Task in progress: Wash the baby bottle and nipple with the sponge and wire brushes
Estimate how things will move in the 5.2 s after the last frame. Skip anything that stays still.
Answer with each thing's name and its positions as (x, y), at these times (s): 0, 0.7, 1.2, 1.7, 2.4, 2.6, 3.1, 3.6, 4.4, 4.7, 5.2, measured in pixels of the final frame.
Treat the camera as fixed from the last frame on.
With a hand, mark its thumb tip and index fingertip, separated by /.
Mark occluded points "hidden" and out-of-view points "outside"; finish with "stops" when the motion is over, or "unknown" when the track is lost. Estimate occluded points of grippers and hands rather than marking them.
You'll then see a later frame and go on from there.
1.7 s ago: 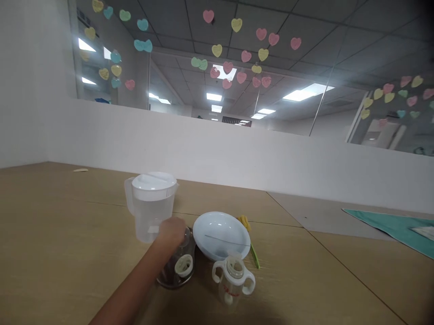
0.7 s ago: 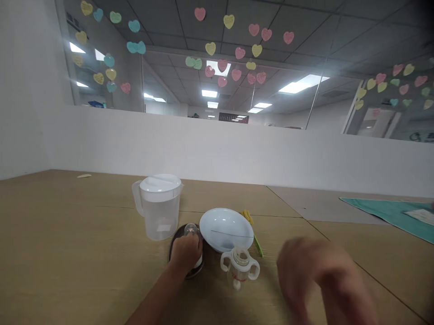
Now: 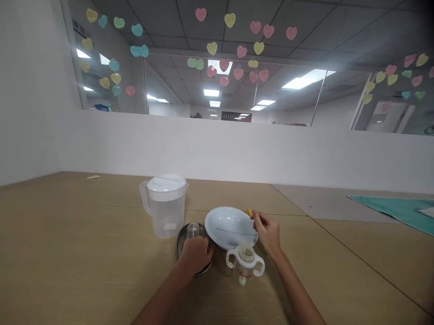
bottle nipple with white screw ring: hidden hidden (209, 232) (219, 243) (225, 238) (225, 237) (224, 238) (226, 241) (243, 223) (266, 231) (250, 240)
left hand: (212, 245)/(205, 249) (214, 245)/(208, 252) (215, 231)/(209, 231) (226, 247)/(221, 240) (228, 249)/(225, 247) (227, 248)/(226, 247) (228, 248)/(223, 237) (234, 246)/(230, 232) (234, 253)/(230, 230) (245, 270)/(251, 257) (243, 266)/(244, 249)
right hand: (255, 212)/(251, 222) (256, 213)/(254, 224) (254, 217)/(251, 226) (236, 237)/(235, 235) (225, 246)/(227, 237) (227, 246)/(225, 230) (229, 240)/(226, 224) (233, 239)/(234, 235) (254, 229)/(249, 224) (282, 224)/(269, 227) (260, 228)/(254, 236)

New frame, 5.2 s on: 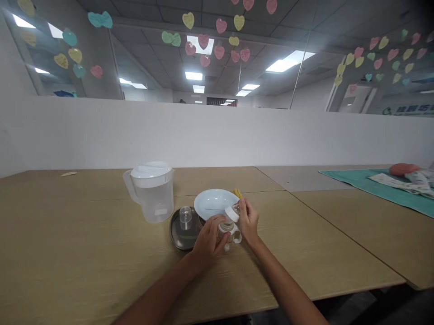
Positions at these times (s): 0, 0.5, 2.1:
bottle nipple with white screw ring: (233, 213) (227, 219) (224, 221)
right hand: (241, 202)/(237, 210) (226, 213)/(226, 212) (233, 221)/(230, 211)

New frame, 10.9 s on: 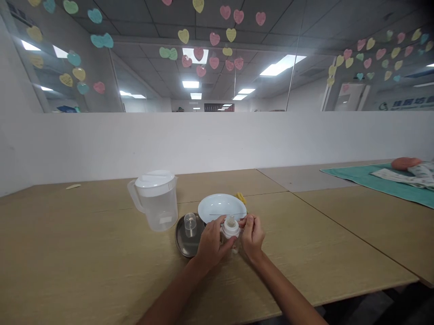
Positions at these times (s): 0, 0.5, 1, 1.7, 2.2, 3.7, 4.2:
clear plastic bottle cap: (191, 223) (191, 223) (191, 223) (191, 223) (191, 223) (191, 219) (211, 214)
left hand: (234, 238)/(227, 218) (234, 238)/(227, 221) (234, 238)/(227, 218) (231, 232)/(232, 220) (234, 235)/(227, 221) (191, 221)/(187, 210) (215, 226)/(208, 218)
right hand: (249, 218)/(244, 221) (247, 215)/(241, 218) (251, 220)/(245, 221) (241, 217)/(237, 223) (240, 217)/(236, 223) (242, 214)/(243, 215) (243, 214)/(240, 215)

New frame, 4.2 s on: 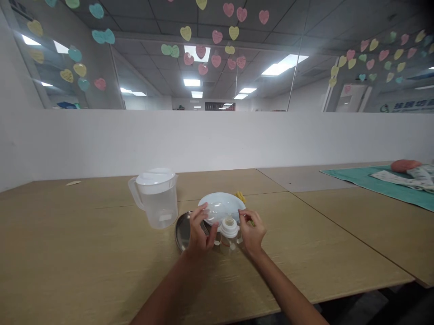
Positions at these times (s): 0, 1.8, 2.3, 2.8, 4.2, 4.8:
clear plastic bottle cap: (211, 212) (229, 220) stops
left hand: (214, 224)/(208, 216) (232, 236)/(234, 215) (232, 236)/(234, 215) (232, 238)/(233, 217) (231, 238)/(223, 212) (233, 239)/(223, 212)

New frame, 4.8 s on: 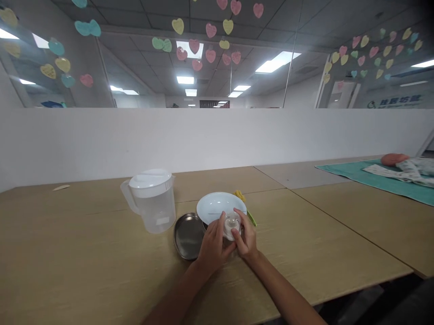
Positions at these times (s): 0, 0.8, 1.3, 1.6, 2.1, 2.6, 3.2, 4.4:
bottle nipple with white screw ring: (232, 227) (232, 227) (233, 227) (233, 227) (232, 227) (232, 227) (232, 228) (242, 207)
clear plastic bottle cap: (233, 222) (232, 224) (245, 207) (236, 215) stops
right hand: (234, 231)/(235, 212) (232, 230)/(239, 212) (245, 216)/(251, 204) (239, 219)/(233, 208) (238, 215)/(229, 212) (230, 231)/(229, 222) (244, 216)/(240, 207) (243, 211)/(238, 208)

